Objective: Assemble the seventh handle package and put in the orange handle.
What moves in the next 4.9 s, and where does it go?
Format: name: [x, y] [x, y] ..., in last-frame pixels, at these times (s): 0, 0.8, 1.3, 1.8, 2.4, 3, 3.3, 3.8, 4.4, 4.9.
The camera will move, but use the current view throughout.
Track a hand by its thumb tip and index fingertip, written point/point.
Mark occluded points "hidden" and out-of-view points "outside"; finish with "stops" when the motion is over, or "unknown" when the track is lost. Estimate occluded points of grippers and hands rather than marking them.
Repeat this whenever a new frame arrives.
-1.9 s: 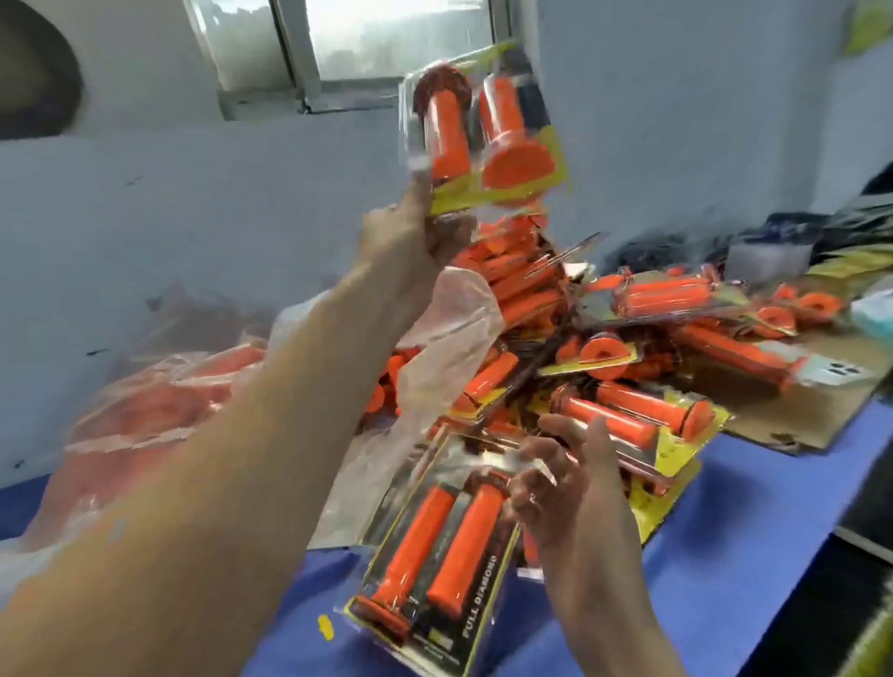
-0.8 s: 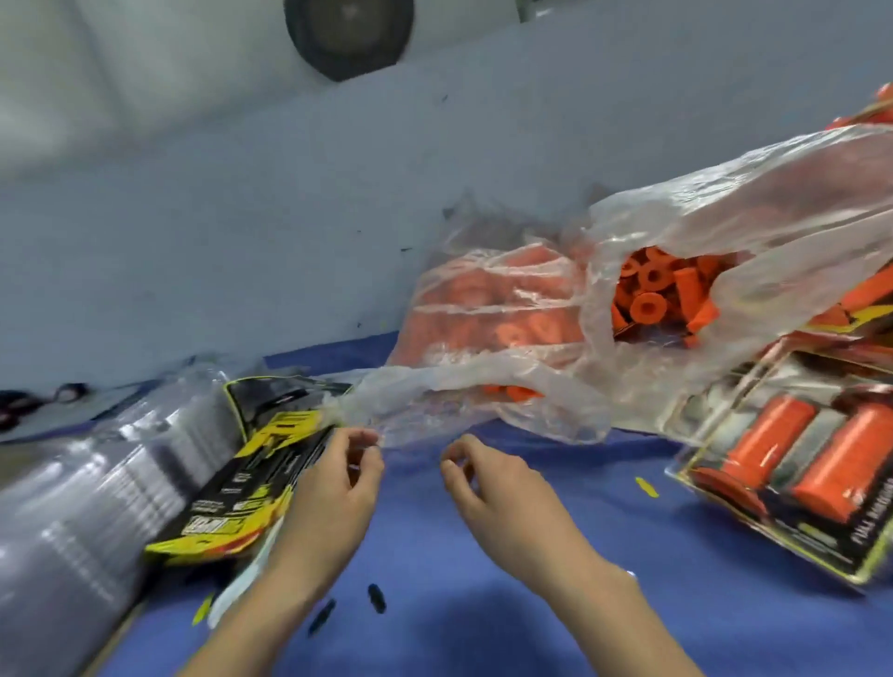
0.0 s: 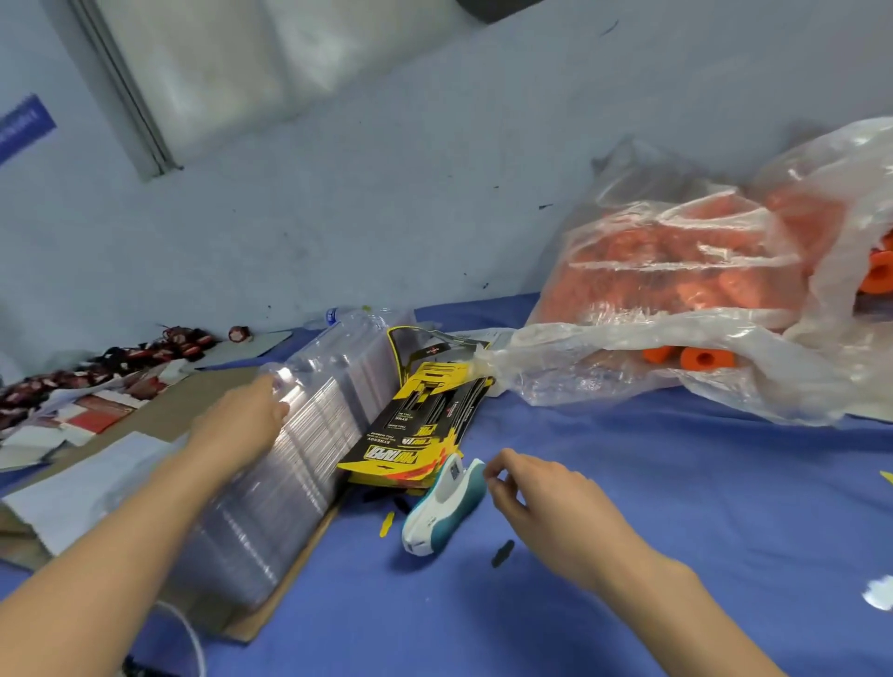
clear plastic clamshell: [314, 380] [287, 368] [268, 370] [239, 354] [238, 358] [227, 368] [240, 381] [165, 317] [363, 277] [690, 516]
clear plastic clamshell: hidden hidden hidden hidden hidden hidden hidden [252, 414] [281, 413] [281, 413]
left hand: [279, 403]/[276, 383] [258, 367]/[265, 353] [243, 368]/[248, 358] [212, 334]/[217, 329] [203, 337]/[200, 325] [217, 372]/[218, 354] [224, 404]/[229, 390] [135, 297]/[135, 300] [275, 329]/[308, 348] [552, 438]/[548, 441]
right hand: [493, 475]/[490, 480] [250, 414]/[245, 436] [202, 429]/[195, 442] [178, 397]/[166, 422] [152, 409]/[140, 421] [183, 429]/[162, 438] [184, 455]/[176, 465] [228, 462]/[222, 480] [294, 280]/[280, 266] [610, 469]/[597, 427]

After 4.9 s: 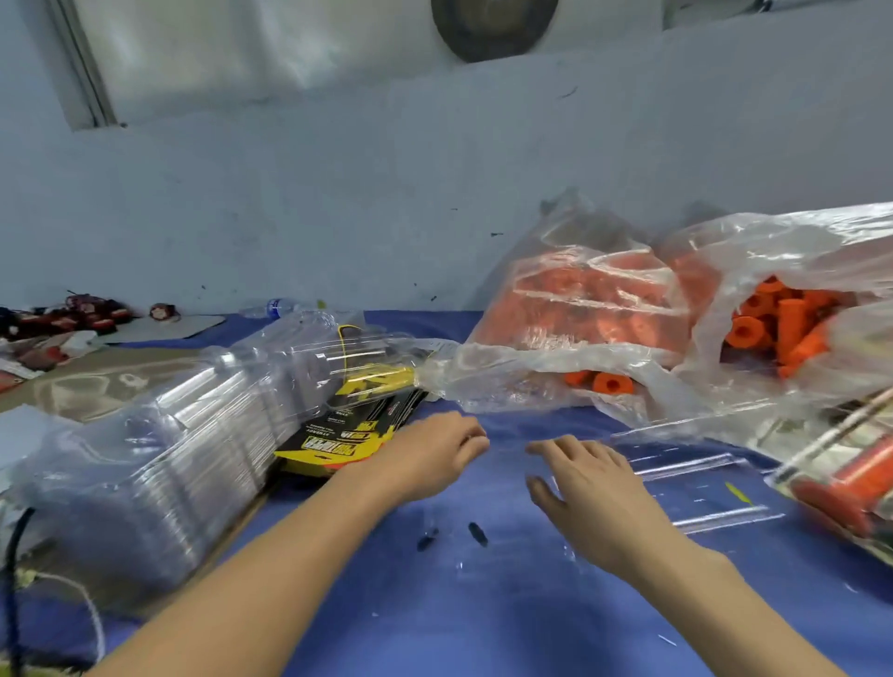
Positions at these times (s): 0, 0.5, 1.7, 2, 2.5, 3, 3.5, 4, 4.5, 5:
clear plastic clamshell: [586, 510] [565, 513] [558, 527] [564, 529] [575, 527] [591, 541] [651, 560] [653, 565] [656, 558] [655, 555]
black and yellow insert card: [349, 416] [349, 416] [361, 416] [352, 417] [436, 405] [448, 527] [518, 555] [526, 562] [532, 557] [532, 552]
left hand: [483, 439]/[479, 442] [303, 359]/[297, 362] [336, 464]/[353, 443] [322, 400]/[315, 408] [344, 367]/[352, 394] [356, 481]/[362, 458] [416, 495]/[410, 463] [438, 516]/[439, 497] [445, 515]/[446, 497] [441, 498]/[437, 487]
right hand: [529, 466]/[522, 431] [514, 463]/[503, 444] [511, 480]/[515, 471] [528, 462]/[524, 437] [561, 451]/[552, 419] [573, 483]/[562, 466] [622, 509]/[612, 496] [615, 509]/[605, 498] [637, 519]/[626, 507] [632, 509]/[611, 491]

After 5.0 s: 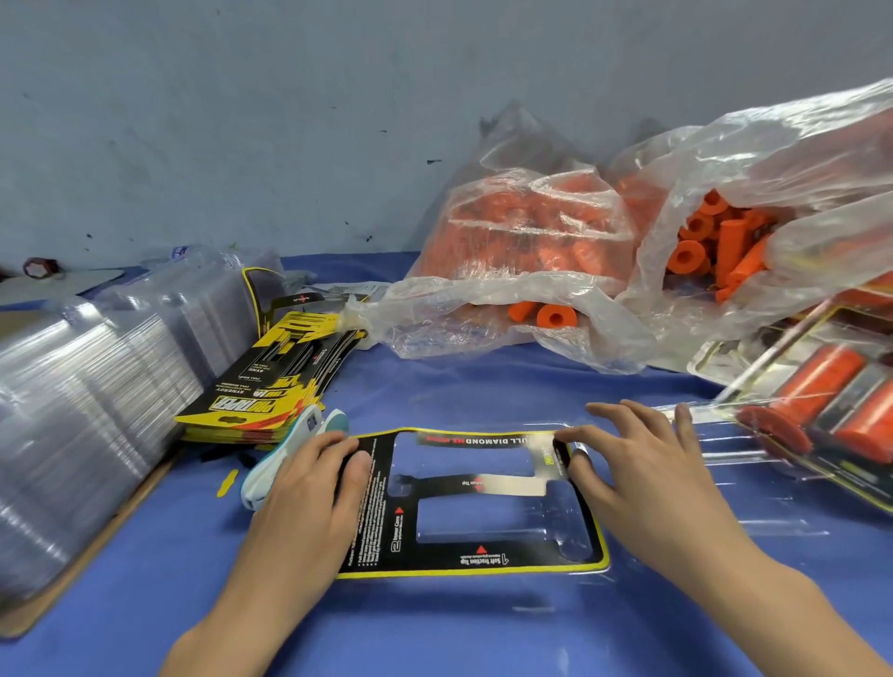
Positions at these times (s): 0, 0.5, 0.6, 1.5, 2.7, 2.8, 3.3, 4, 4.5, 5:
clear plastic clamshell: [597, 491] [596, 489] [596, 491] [610, 484] [608, 479] [609, 480] [610, 485] [638, 485] [630, 485] [628, 485]
black and yellow insert card: [467, 503] [443, 490] [445, 491] [488, 483] [468, 471] [468, 471] [478, 491] stops
left hand: [362, 454]/[361, 442] [576, 588]/[591, 566] [569, 573]/[586, 561] [412, 544]/[404, 517] [563, 560]/[601, 541] [558, 556]/[599, 546] [553, 497]/[556, 461] [528, 313]/[530, 312] [554, 312]/[546, 307] [570, 319]/[549, 319]
right hand: [573, 446]/[553, 429] [572, 451]/[555, 429] [572, 450]/[556, 430] [596, 444]/[583, 430] [594, 445]/[584, 428] [594, 446]/[586, 428] [596, 435]/[588, 415] [621, 342]/[600, 328] [645, 322]/[623, 313] [648, 323]/[629, 311]

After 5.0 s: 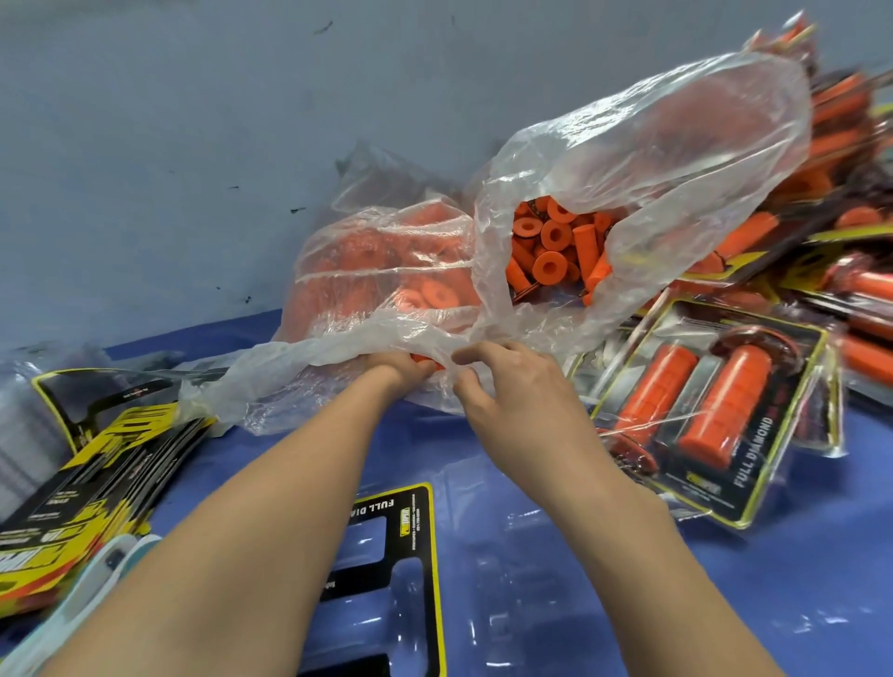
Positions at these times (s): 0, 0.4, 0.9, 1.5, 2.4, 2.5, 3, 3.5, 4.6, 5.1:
clear plastic clamshell: [488, 551] [491, 548] [480, 557] [480, 557] [480, 557] [480, 557] [473, 558] [476, 557] [509, 565] [599, 462]
orange handle grip: hidden [327, 355] [282, 413] [275, 440] [283, 463] [277, 468] [298, 537] [322, 546] [342, 539] [342, 539]
left hand: [435, 358]/[420, 360] [420, 345]/[411, 341] [190, 422]/[228, 394] [137, 473]/[170, 438] [181, 478]/[202, 513] [178, 479]/[194, 519] [206, 519]/[195, 579] [234, 534]/[222, 600] [490, 319]/[501, 332] [568, 277]/[549, 249]
right hand: [465, 366]/[454, 352] [486, 354]/[471, 338] [314, 445]/[305, 342] [271, 483]/[250, 422] [305, 485]/[271, 436] [281, 496]/[259, 436] [386, 474]/[391, 452] [387, 486]/[391, 461] [476, 386]/[474, 395] [566, 350]/[556, 364]

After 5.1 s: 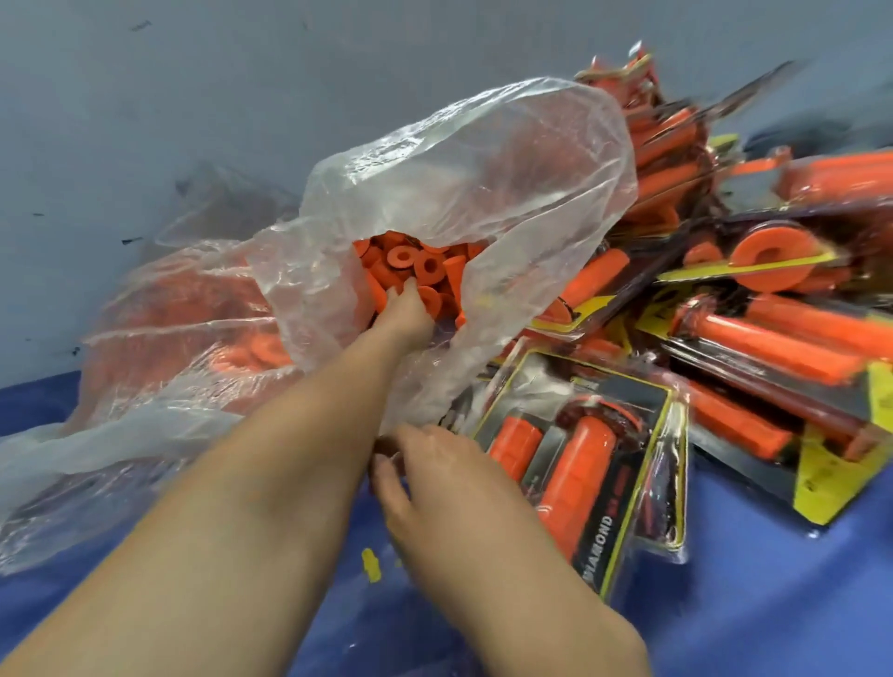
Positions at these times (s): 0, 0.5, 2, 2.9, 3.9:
clear plastic clamshell: [412, 600] [445, 591] hidden outside outside
left hand: [434, 317]/[415, 284] [450, 300]/[434, 295] outside outside outside
right hand: [371, 447]/[370, 458] [421, 424]/[415, 445] outside [148, 667]/[164, 604] [176, 667]/[205, 651]

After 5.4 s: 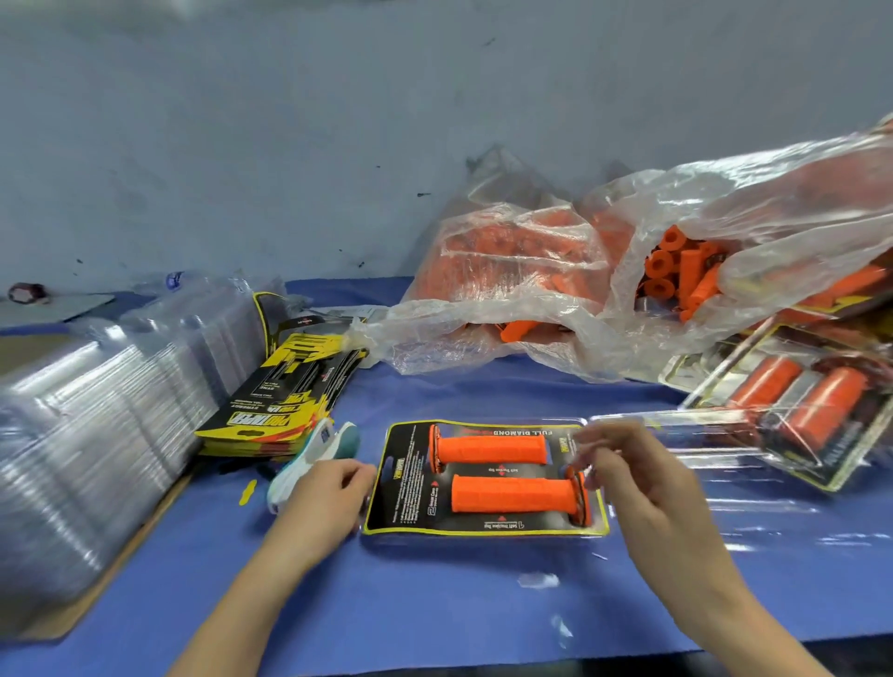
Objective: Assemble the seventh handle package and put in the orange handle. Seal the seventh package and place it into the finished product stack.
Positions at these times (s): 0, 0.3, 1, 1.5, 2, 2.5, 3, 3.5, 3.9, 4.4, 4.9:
clear plastic clamshell: [600, 475] [585, 462] [538, 442] [464, 445] [476, 445] [509, 447] [519, 465] [569, 514] [585, 516] [577, 514] [532, 461]
black and yellow insert card: [481, 477] [450, 469] [459, 455] [462, 456] [478, 446] [514, 446] [524, 463] [574, 509] [593, 509] [589, 509] [539, 458]
orange handle grip: [488, 449] [465, 442] [461, 426] [473, 427] [475, 423] [514, 422] [508, 438] [528, 491] [545, 485] [545, 486] [506, 455]
orange handle grip: [516, 496] [494, 480] [491, 456] [499, 462] [503, 458] [550, 447] [563, 443] [567, 460] [580, 454] [570, 448] [514, 419]
left hand: [367, 468]/[362, 504] [350, 458]/[350, 499] [351, 452]/[365, 474] [355, 457]/[369, 476] [428, 432]/[424, 432] [455, 480]/[443, 491] [529, 530]/[518, 560] [446, 462]/[480, 436] [529, 505]/[535, 512] [568, 568]/[580, 590] [543, 518]/[558, 529]
right hand: [592, 448]/[574, 443] [569, 481]/[547, 513] [627, 428]/[622, 430] [544, 462]/[538, 454] [597, 514]/[543, 479] [622, 472]/[602, 462] [601, 438]/[621, 408] [580, 427]/[561, 401] [589, 422]/[569, 394] [580, 409]/[557, 382] [626, 465]/[660, 435]

